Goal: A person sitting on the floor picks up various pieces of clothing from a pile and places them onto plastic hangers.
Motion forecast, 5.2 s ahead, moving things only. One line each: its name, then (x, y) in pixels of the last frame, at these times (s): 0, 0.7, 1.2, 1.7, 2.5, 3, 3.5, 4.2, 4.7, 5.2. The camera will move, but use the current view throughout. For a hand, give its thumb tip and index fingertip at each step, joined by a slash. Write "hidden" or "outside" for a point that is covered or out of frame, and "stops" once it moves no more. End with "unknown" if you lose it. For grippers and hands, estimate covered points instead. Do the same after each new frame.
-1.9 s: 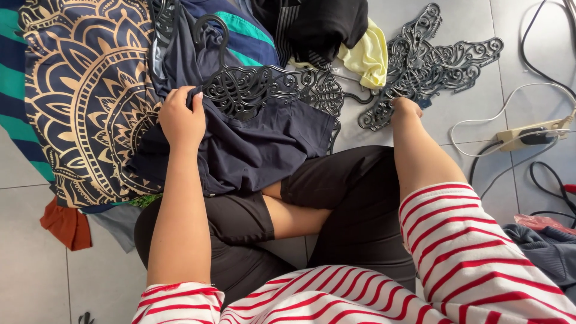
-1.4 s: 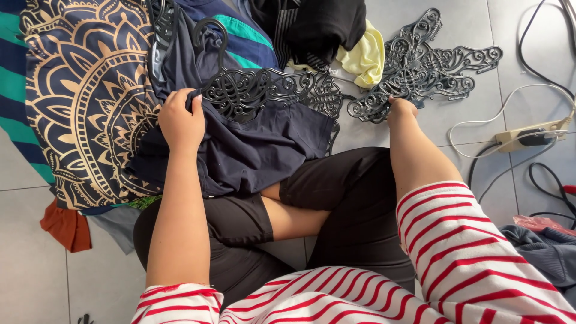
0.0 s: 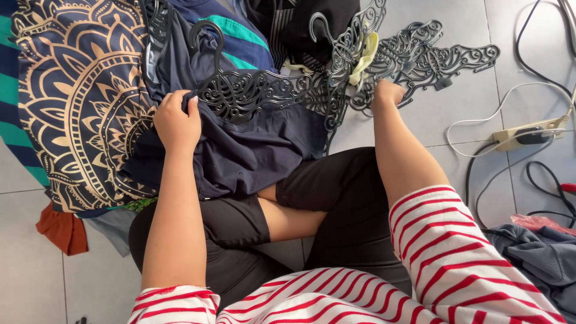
navy blue T-shirt: (239, 151) (238, 151) (246, 158) (249, 224) outside (341, 319) (310, 222) (397, 142) (373, 150) (324, 170)
black ornate plastic hanger: (239, 92) (241, 91) (251, 106) (300, 241) outside outside (472, 284) (487, 207) (463, 207) (412, 213)
left hand: (193, 98)/(191, 97) (195, 98)/(191, 97) (232, 124)/(210, 106) (267, 254)/(269, 248) outside outside outside (227, 296)/(193, 292) (97, 197)/(48, 208) outside/(26, 133)
right hand: (377, 80)/(393, 89) (371, 75)/(379, 76) (303, 99)/(312, 69) (328, 229)/(305, 187) outside/(380, 282) (398, 322)/(382, 305) (447, 287)/(443, 278) (475, 217)/(472, 203) (452, 215)/(447, 205) (400, 221)/(389, 207)

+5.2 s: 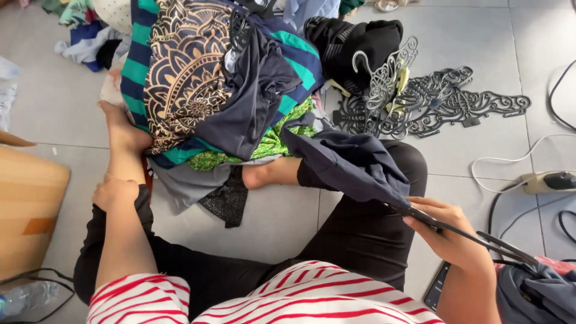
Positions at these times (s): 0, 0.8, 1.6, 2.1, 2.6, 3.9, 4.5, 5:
navy blue T-shirt: (351, 164) (327, 145) (362, 189) (261, 154) (262, 130) (266, 175) (257, 184) (259, 181)
black ornate plastic hanger: (421, 216) (424, 197) (499, 262) (424, 181) (371, 121) (290, 147) (255, 151) (247, 142)
left hand: (96, 103)/(139, 94) (276, 168)/(278, 162) (306, 218)/(301, 210) (297, 208)/(290, 186) (242, 206)/(234, 191) (225, 163)/(222, 166) (197, 165)/(196, 168) (197, 164)/(199, 170)
right hand: (409, 221)/(402, 207) (413, 209)/(409, 197) (477, 262)/(485, 242) (398, 196)/(401, 167) (379, 135)/(391, 131) (304, 161)/(303, 153) (316, 155)/(315, 154) (310, 171)/(306, 164)

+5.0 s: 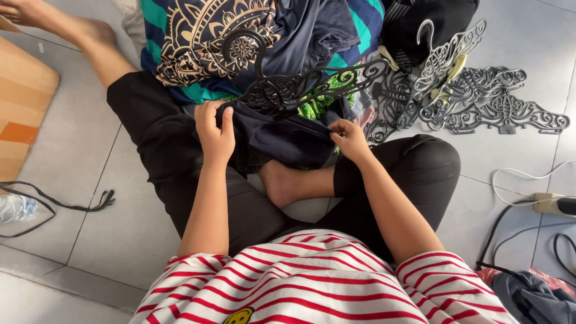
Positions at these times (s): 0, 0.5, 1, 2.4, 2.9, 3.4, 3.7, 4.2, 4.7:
navy blue T-shirt: (284, 137) (290, 136) (287, 136) (296, 141) (292, 142) (294, 144) stops
black ornate plastic hanger: (288, 90) (285, 89) (284, 86) (307, 103) (302, 104) (298, 110) (291, 106) (292, 110) (295, 110)
left hand: (229, 104)/(229, 112) (232, 106)/(229, 111) (234, 109)/(232, 112) (253, 117)/(250, 120) (253, 117)/(251, 118) (251, 113)/(255, 110) (254, 115)/(257, 106) (251, 113)/(253, 110) (255, 117)/(254, 114)
right hand: (333, 137)/(329, 129) (355, 118)/(353, 114) (345, 129)/(339, 119) (364, 115)/(390, 88) (363, 116)/(383, 92) (357, 120)/(371, 101) (359, 116)/(363, 100) (358, 116)/(359, 111) (365, 116)/(365, 112)

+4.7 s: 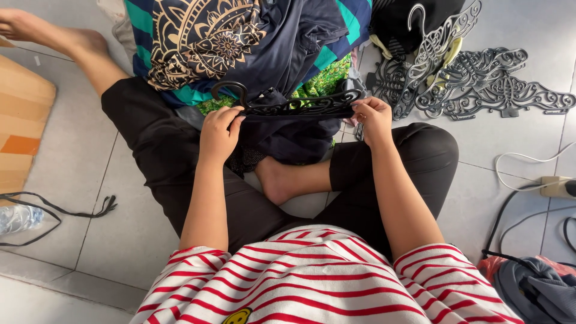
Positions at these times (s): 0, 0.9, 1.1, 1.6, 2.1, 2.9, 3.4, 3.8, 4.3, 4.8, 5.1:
navy blue T-shirt: (288, 138) (284, 137) (283, 140) (262, 135) (274, 141) (282, 142) (276, 138) (286, 141) (280, 139) stops
black ornate plastic hanger: (284, 105) (271, 107) (274, 113) (252, 108) (263, 112) (272, 119) (294, 129) (292, 123) (293, 111) (286, 109) (285, 114)
left hand: (244, 115)/(242, 112) (229, 116)/(229, 111) (236, 114)/(239, 109) (215, 115)/(219, 113) (223, 115)/(228, 113) (247, 127)/(252, 123) (284, 137)/(287, 133) (274, 130)/(275, 125) (223, 120)/(223, 107) (222, 116)/(221, 102) (231, 118)/(231, 107)
right hand: (356, 107)/(356, 104) (376, 105)/(372, 92) (369, 106)/(356, 101) (303, 139)/(298, 127) (329, 124)/(333, 122) (353, 113)/(352, 112) (303, 147)/(302, 129) (316, 138)/(320, 119) (340, 119)/(346, 113) (336, 120)/(342, 111) (333, 122)/(339, 112)

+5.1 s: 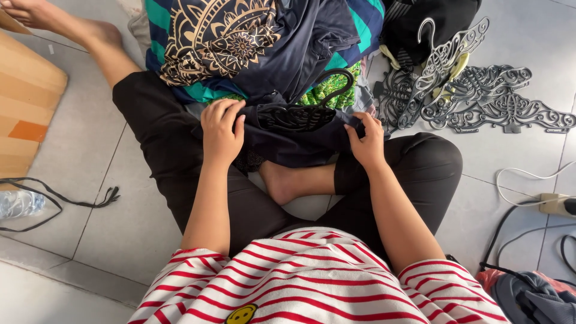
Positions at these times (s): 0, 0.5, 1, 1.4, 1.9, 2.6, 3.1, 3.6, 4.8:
navy blue T-shirt: (292, 142) (292, 142) (297, 143) (293, 144) (296, 140) (294, 141) (296, 143) (302, 142) (290, 119)
black ornate plastic hanger: (299, 115) (298, 115) (297, 118) (294, 120) (288, 114) (294, 113) (298, 115) (308, 117) (332, 100)
left hand: (246, 115)/(247, 104) (244, 115)/(246, 114) (254, 121)/(250, 109) (251, 121)/(251, 118) (244, 118)/(241, 118) (251, 114)/(250, 112) (253, 116)/(254, 112) (266, 113)/(268, 111) (248, 103)/(225, 72)
right hand: (346, 126)/(352, 117) (347, 126)/(354, 117) (347, 128)/(353, 119) (345, 128)/(349, 121) (364, 116)/(362, 113) (356, 124)/(358, 109) (344, 130)/(348, 108) (341, 131)/(345, 113) (363, 100)/(362, 96)

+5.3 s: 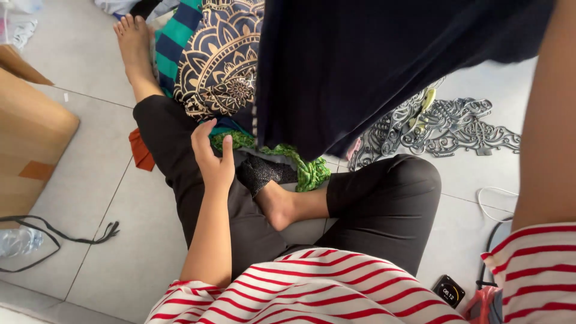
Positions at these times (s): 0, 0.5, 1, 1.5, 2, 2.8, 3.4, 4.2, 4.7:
navy blue T-shirt: (319, 110) (397, 27) (231, 168) (262, 88) stops
black ornate plastic hanger: (297, 136) (268, 146) (234, 158) (282, 20) stops
glossy dark ornate plastic hanger: (409, 112) (409, 112) (409, 112) (409, 112) (409, 112) (438, 71) (434, 75) (465, 36) (311, 98)
left hand: (227, 134)/(214, 119) (225, 141)/(207, 126) (191, 149)/(155, 149) (193, 149)/(162, 144) (241, 145)/(237, 133) (303, 169)/(307, 154) (299, 170)/(302, 159) (299, 168)/(301, 157) (293, 139)/(302, 141)

